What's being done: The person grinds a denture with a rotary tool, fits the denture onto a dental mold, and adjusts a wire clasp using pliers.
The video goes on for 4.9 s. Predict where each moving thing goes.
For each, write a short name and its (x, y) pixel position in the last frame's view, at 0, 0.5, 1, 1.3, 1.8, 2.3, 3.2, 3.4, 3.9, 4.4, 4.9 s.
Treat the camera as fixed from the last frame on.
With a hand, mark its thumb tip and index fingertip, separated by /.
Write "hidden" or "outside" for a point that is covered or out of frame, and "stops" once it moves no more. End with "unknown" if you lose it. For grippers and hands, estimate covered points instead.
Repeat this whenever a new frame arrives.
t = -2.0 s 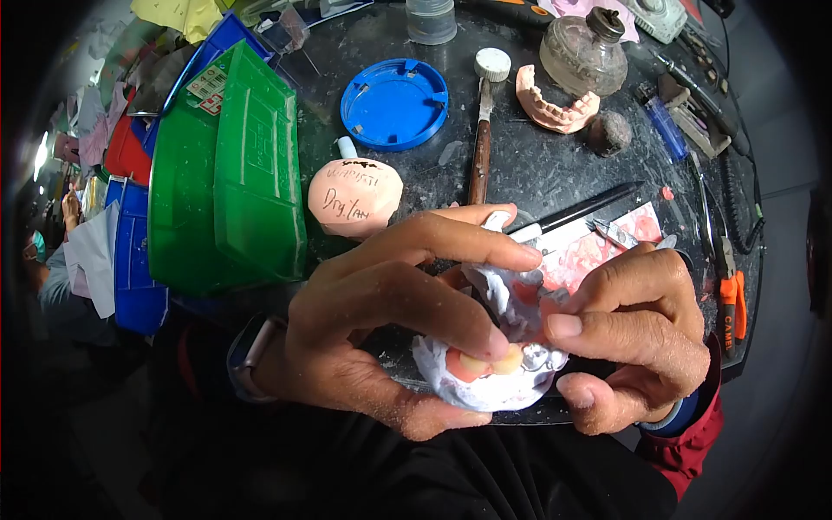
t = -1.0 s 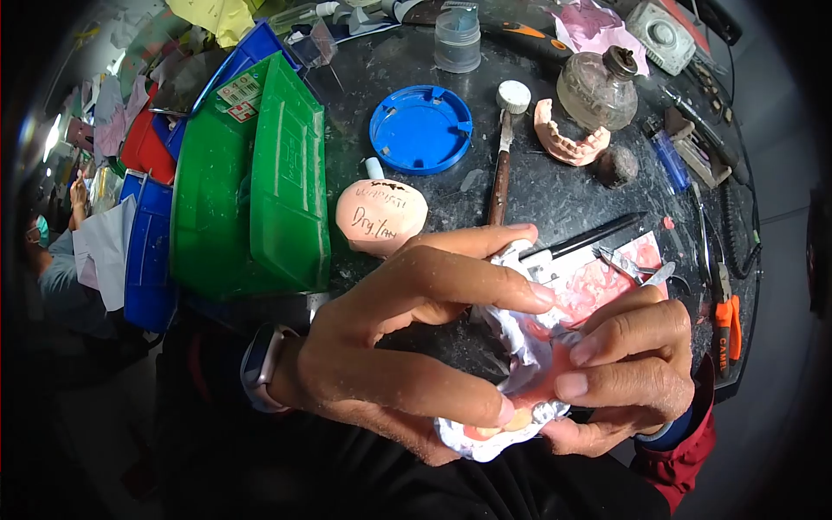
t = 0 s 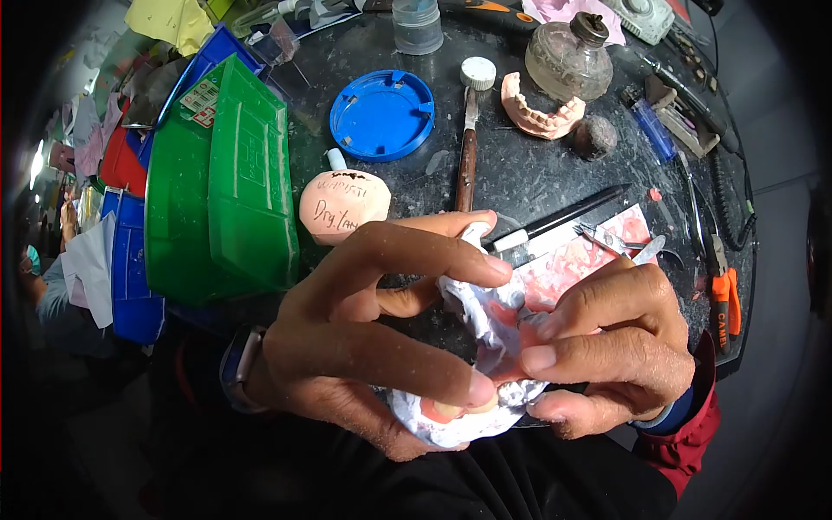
left hand: (454, 443)/(461, 396) (456, 438)/(456, 397) (454, 437)/(457, 406) (456, 428)/(453, 401) (467, 426)/(463, 392) (456, 439)/(461, 393) (462, 430)/(463, 405) (463, 410)/(459, 427) (457, 440)/(463, 456) (480, 417)/(480, 449) (430, 456)/(445, 423)
right hand: (513, 431)/(527, 362) (514, 440)/(525, 360) (516, 441)/(524, 363) (519, 438)/(525, 365) (520, 445)/(526, 362) (521, 433)/(528, 363) (517, 441)/(526, 367) (519, 445)/(529, 385) (503, 435)/(513, 414) (499, 443)/(525, 439) (511, 421)/(536, 411)

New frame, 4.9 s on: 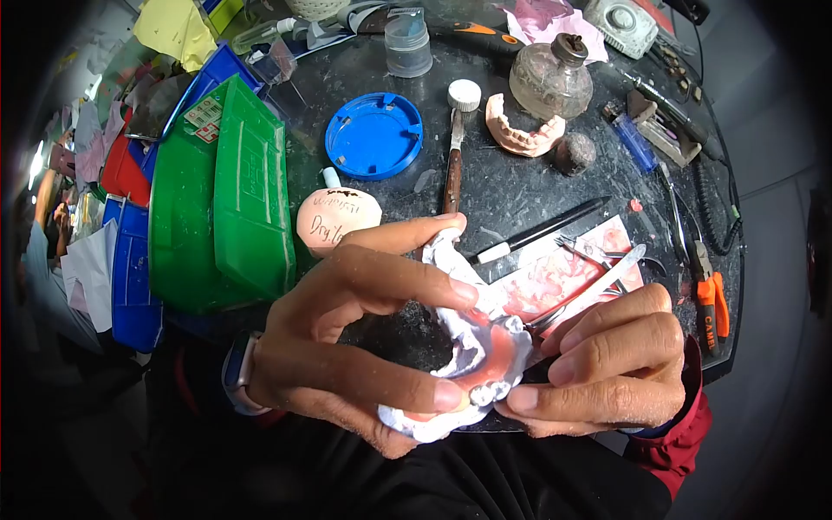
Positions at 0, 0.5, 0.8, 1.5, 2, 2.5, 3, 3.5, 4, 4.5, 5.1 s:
white dental mold with pink denture: (474, 344) (465, 317) (465, 322) (444, 265) stops
small wire clasp: hidden hidden hidden (504, 365) (488, 372) (441, 323) hidden hidden hidden (421, 380) (410, 335)
steel pliers: (553, 316) (553, 316) (553, 316) (553, 316) (553, 316) (538, 327) (640, 197) (762, 140) (553, 322) (504, 353) (558, 303)
left hand: (418, 448)/(430, 413) (433, 401)/(450, 361) (425, 386)/(445, 341) (441, 385)/(432, 339) (455, 376)/(445, 365) (402, 352)/(373, 353) (361, 351)/(323, 343) (354, 350)/(313, 342) (370, 375)/(343, 361) (382, 403)/(364, 378) (380, 338)/(348, 351)
right hand: (494, 417)/(514, 403) (505, 362)/(523, 362) (528, 341)/(536, 342) (530, 346)/(556, 356) (502, 353)/(525, 364) (564, 356)/(567, 338) (674, 239)/(651, 234) (762, 121)/(722, 115) (530, 387)/(551, 283) (510, 372)/(547, 324) (533, 328)/(570, 294)

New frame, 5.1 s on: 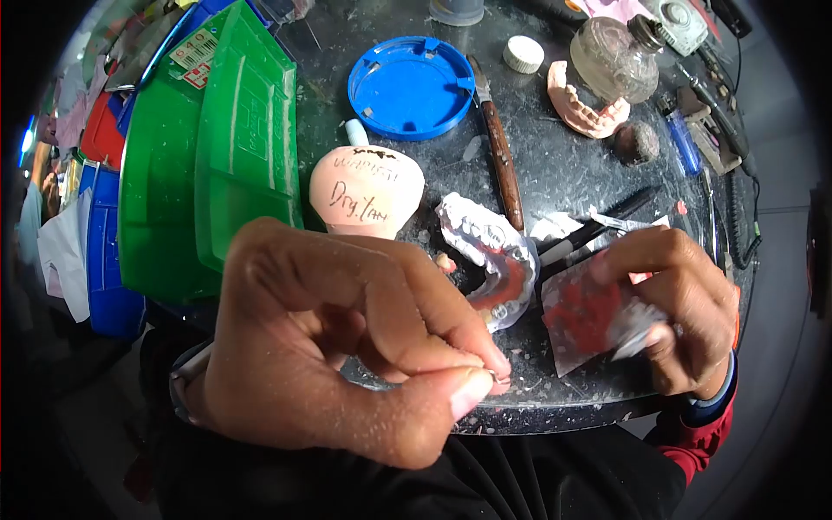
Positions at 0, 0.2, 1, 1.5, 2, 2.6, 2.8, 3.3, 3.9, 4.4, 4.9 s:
small wire clasp: (499, 378) (522, 378) (494, 442) (490, 424) (491, 414) (494, 420) (492, 417) (494, 412) (495, 405) (497, 407) (501, 396)
steel pliers: (640, 325) (708, 239) (544, 399) (546, 397) (544, 392) (544, 394) (545, 389) (549, 385) (549, 383) (552, 383) (553, 375)
left hand: (457, 383)/(407, 398) (449, 372)/(402, 393) (455, 472)/(442, 451) (464, 440)/(419, 421) (455, 433)/(411, 416) (452, 444)/(419, 427) (449, 439)/(413, 420) (452, 427)/(413, 416) (459, 425)/(430, 415) (455, 434)/(427, 422) (486, 409)/(438, 411)
right hand: (622, 357)/(643, 311) (694, 315)/(690, 291) (545, 419)/(585, 366) (533, 421)/(586, 365) (529, 418)/(583, 373) (535, 416)/(590, 370) (532, 411)/(588, 364) (536, 406)/(595, 359) (541, 400)/(604, 352) (541, 397)/(609, 349) (531, 406)/(598, 351)

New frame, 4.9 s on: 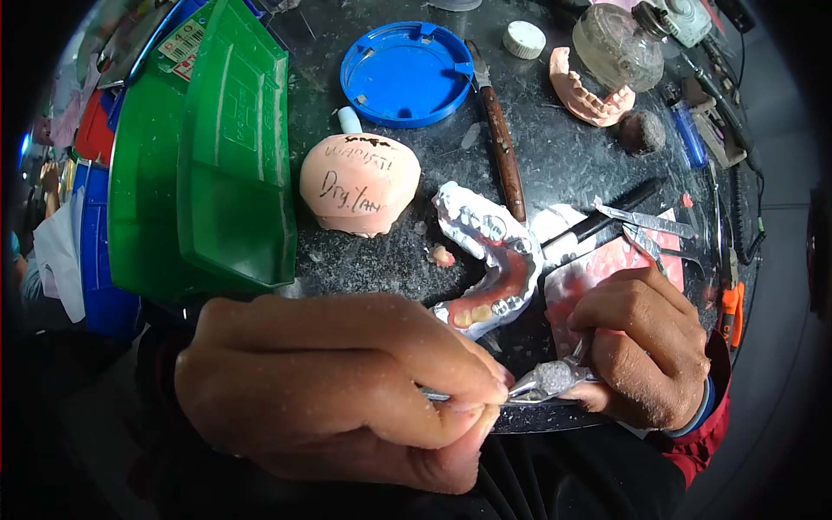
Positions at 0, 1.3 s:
steel pliers: (559, 376) (603, 230)
left hand: (489, 415)/(436, 420) (507, 391)/(449, 412)
right hand: (536, 409)/(606, 351) (629, 266)/(650, 254)

